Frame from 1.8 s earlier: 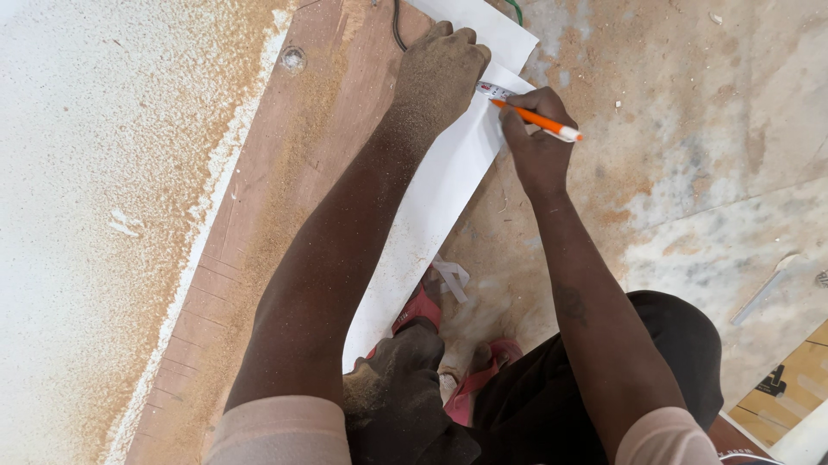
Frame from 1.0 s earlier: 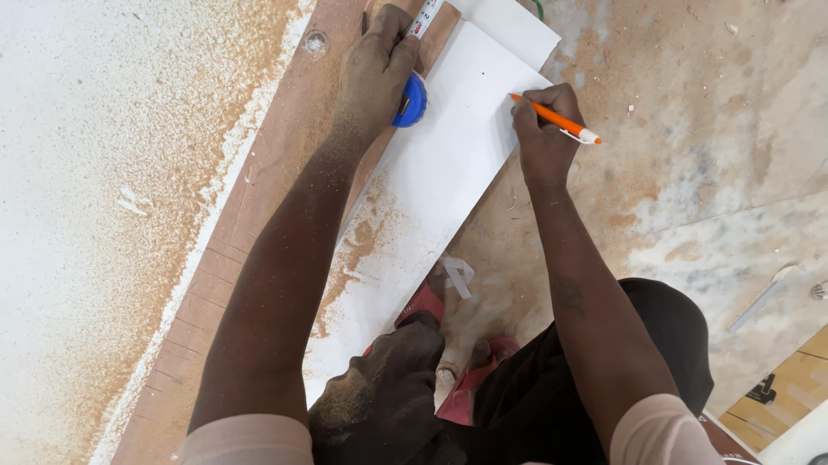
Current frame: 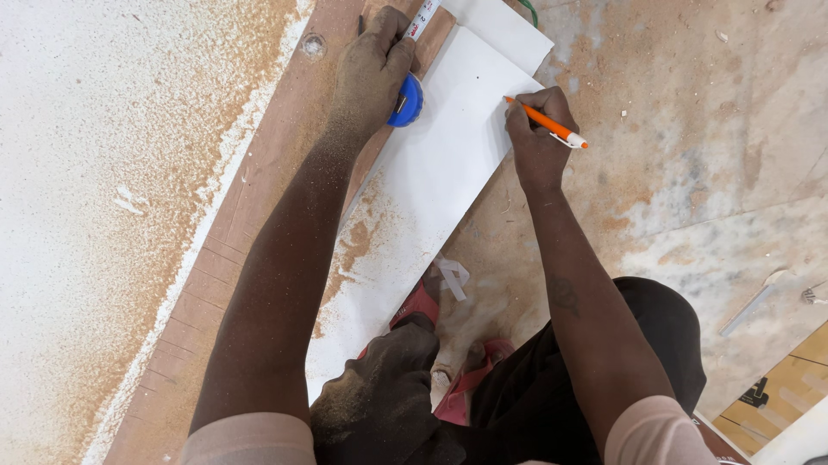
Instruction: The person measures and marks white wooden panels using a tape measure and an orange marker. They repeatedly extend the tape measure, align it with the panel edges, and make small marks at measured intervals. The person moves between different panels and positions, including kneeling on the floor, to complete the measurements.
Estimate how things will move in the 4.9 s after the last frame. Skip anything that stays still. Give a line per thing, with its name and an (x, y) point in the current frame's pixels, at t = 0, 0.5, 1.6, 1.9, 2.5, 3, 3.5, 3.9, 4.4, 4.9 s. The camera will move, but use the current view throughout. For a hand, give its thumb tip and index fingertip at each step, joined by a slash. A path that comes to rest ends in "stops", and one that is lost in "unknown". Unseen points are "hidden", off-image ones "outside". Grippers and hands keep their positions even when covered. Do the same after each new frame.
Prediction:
blue tape measure: (404, 101) (407, 101) (406, 101) (405, 101) (407, 102) (357, 228) outside outside outside outside
orange marker pen: (547, 123) (553, 123) (548, 120) (548, 121) (497, 235) (476, 341) outside outside outside outside
left hand: (405, 40)/(411, 44) (409, 41)/(412, 42) (411, 41)/(413, 44) (410, 41)/(412, 44) (408, 42)/(411, 45) (346, 179)/(360, 179) outside outside outside outside
right hand: (514, 105)/(519, 106) (519, 105)/(525, 105) (514, 105)/(520, 105) (515, 106)/(520, 107) (470, 216)/(475, 200) (450, 326)/(443, 316) outside outside outside outside

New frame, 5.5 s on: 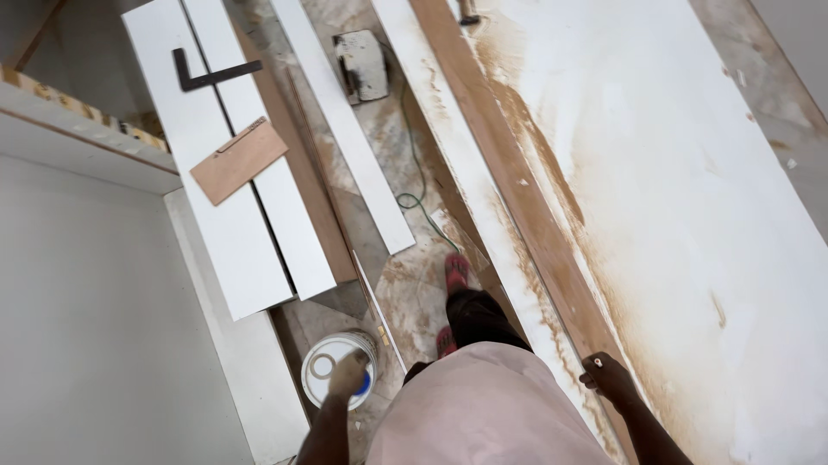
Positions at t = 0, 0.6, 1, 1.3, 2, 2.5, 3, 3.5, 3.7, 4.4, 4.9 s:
blue tape measure: (361, 382) (356, 159) outside outside outside outside outside outside outside outside outside
orange marker pen: (598, 363) (432, 117) outside outside outside outside outside outside outside outside outside
left hand: (368, 349)/(368, 349) (348, 135)/(358, 140) outside outside outside outside outside outside outside outside outside
right hand: (580, 354)/(578, 359) (418, 116)/(422, 123) outside outside outside outside outside outside outside outside outside

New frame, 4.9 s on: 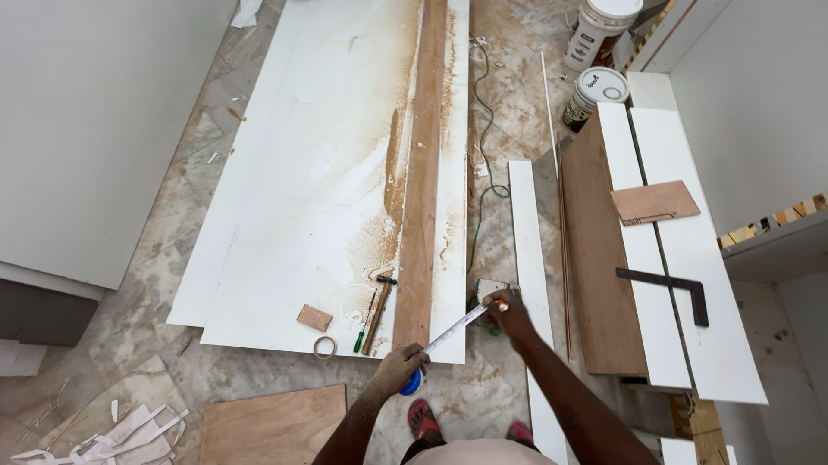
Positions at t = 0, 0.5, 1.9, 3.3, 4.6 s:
blue tape measure: (410, 381) (426, 385) (439, 368) (449, 357) (438, 373)
orange marker pen: (501, 306) (486, 342) (483, 375) (474, 366) (493, 359)
left hand: (423, 354)/(425, 363) (441, 359)/(442, 367) (446, 367)/(441, 368) (441, 357)/(443, 353) (444, 355)/(443, 355)
right hand: (485, 300)/(486, 305) (469, 340)/(474, 345) (475, 366)/(475, 367) (468, 354)/(470, 358) (482, 346)/(482, 342)

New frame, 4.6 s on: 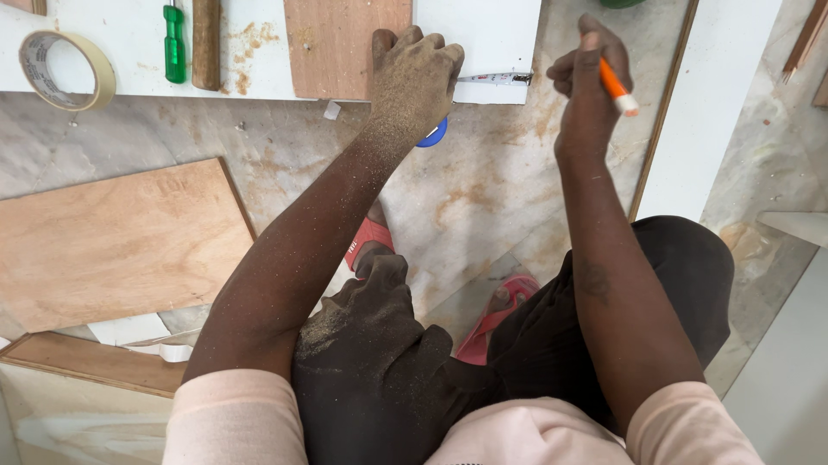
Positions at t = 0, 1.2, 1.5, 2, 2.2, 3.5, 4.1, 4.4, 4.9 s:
orange marker pen: (613, 84) (561, 93) (606, 77) (556, 94) (567, 95) (560, 94) (569, 84) (565, 84) (549, 89)
left hand: (449, 75)/(448, 75) (460, 77)/(459, 77) (459, 77)/(460, 79) (458, 72)/(468, 66) (464, 77)/(472, 63) (465, 76)/(461, 73) stops
right hand: (585, 40)/(581, 25) (523, 73)/(533, 64) (572, 49)/(564, 38) (522, 67)/(540, 62) (525, 71)/(538, 69) (521, 86)/(522, 80) (529, 77)/(527, 71) (527, 78)/(526, 70) (509, 87)/(509, 85)

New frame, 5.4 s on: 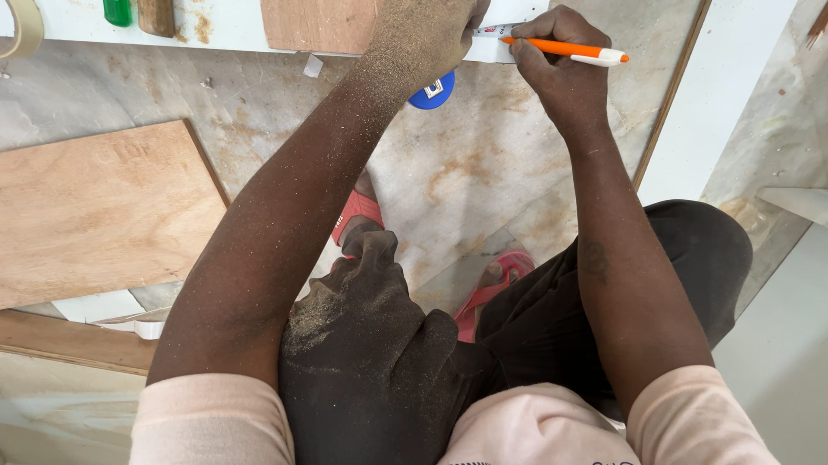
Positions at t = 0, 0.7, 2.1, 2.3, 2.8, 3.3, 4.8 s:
blue tape measure: (432, 89) (431, 90) (430, 90) (431, 90) (431, 91) (432, 90) (420, 114)
left hand: (469, 32)/(465, 26) (471, 32)/(466, 26) (470, 30)/(465, 26) (467, 33)/(463, 29) (471, 28)/(465, 22) (468, 29)/(464, 26) (388, 122)/(397, 114)
right hand: (519, 44)/(521, 40) (517, 44)/(518, 42) (518, 45)/(518, 47) (520, 44)/(519, 46) (518, 45)/(518, 47) (519, 45)/(518, 49) (536, 30)/(542, 28)

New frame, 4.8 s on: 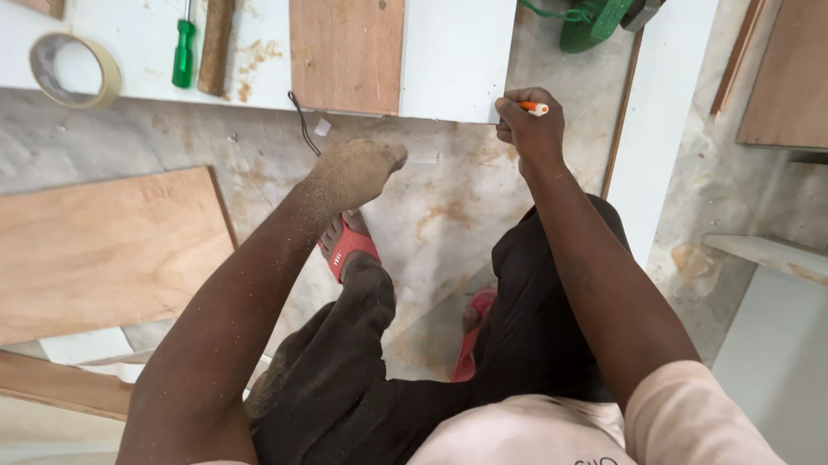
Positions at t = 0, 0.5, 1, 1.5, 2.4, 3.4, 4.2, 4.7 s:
blue tape measure: (411, 158) (432, 155) (379, 143) (390, 130) (384, 118) (387, 123) stops
left hand: (386, 162)/(392, 157) (412, 148)/(441, 120) (440, 146)/(467, 111) (452, 136)/(467, 107) (446, 132)/(463, 112) (444, 135)/(464, 108) (446, 136)/(467, 107) (440, 141)/(466, 110)
right hand: (500, 100)/(505, 99) (500, 108)/(506, 103) (493, 111)/(507, 104) stops

